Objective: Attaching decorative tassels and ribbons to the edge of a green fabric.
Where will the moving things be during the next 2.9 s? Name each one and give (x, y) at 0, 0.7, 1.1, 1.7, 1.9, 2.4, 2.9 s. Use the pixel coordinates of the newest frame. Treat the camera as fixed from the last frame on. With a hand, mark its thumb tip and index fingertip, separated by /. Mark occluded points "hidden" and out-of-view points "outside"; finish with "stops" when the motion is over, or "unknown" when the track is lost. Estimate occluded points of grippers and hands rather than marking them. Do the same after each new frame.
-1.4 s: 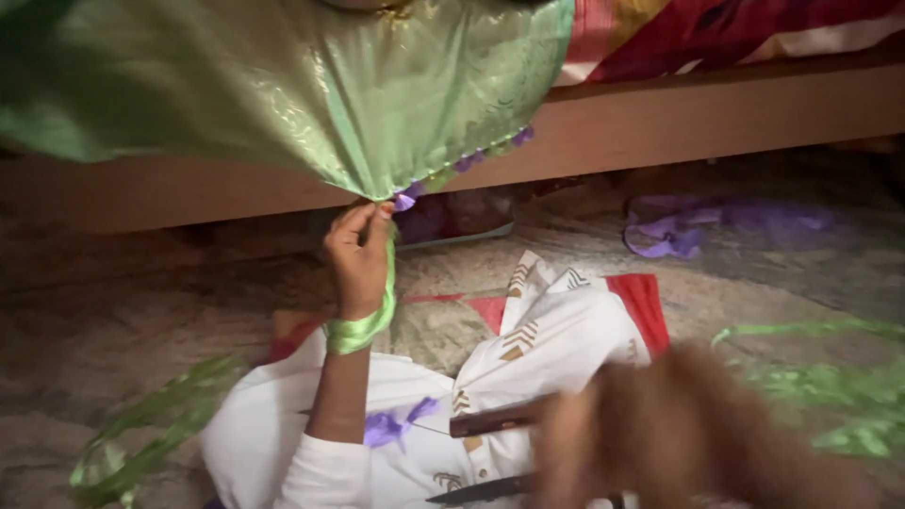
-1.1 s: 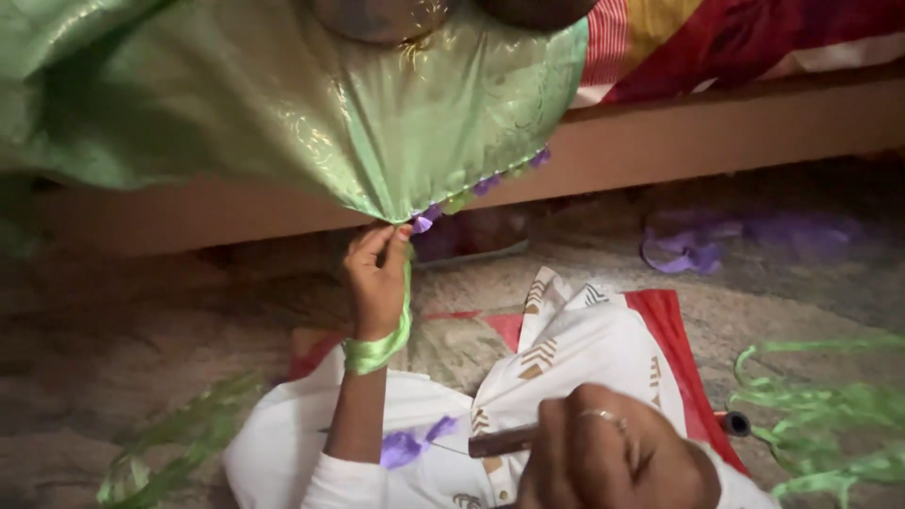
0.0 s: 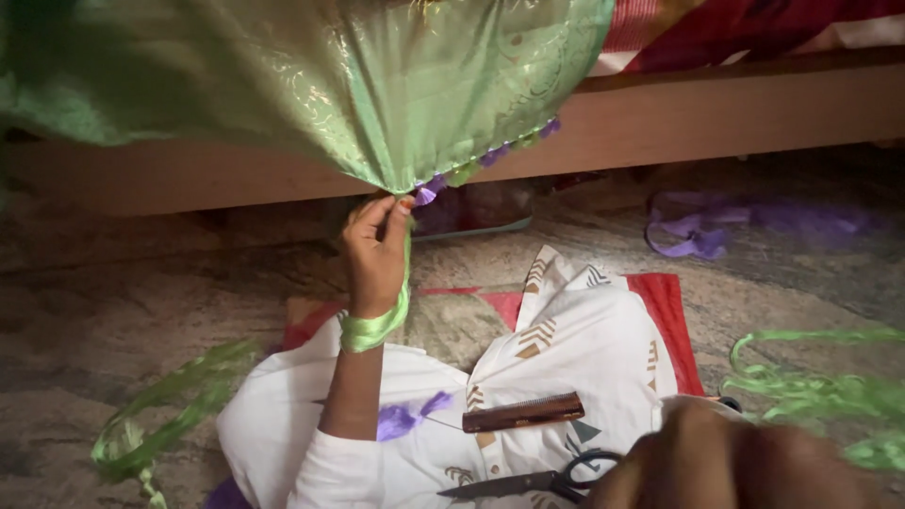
light green silk thread bundle: (382, 322) (364, 294) (395, 318) (420, 322) (428, 312) (414, 324) (415, 329)
left hand: (404, 205)/(408, 199) (409, 205)/(422, 210) (423, 208)/(430, 206) (414, 217)/(409, 210) (420, 215)/(428, 207) (420, 211)/(417, 206) (411, 214)/(412, 207)
right hand: (577, 305)/(566, 312) (422, 202)/(420, 192) (451, 180)/(448, 184) (399, 200)/(389, 193) (437, 219)/(426, 202) (433, 217)/(418, 200) (422, 209)/(413, 196)

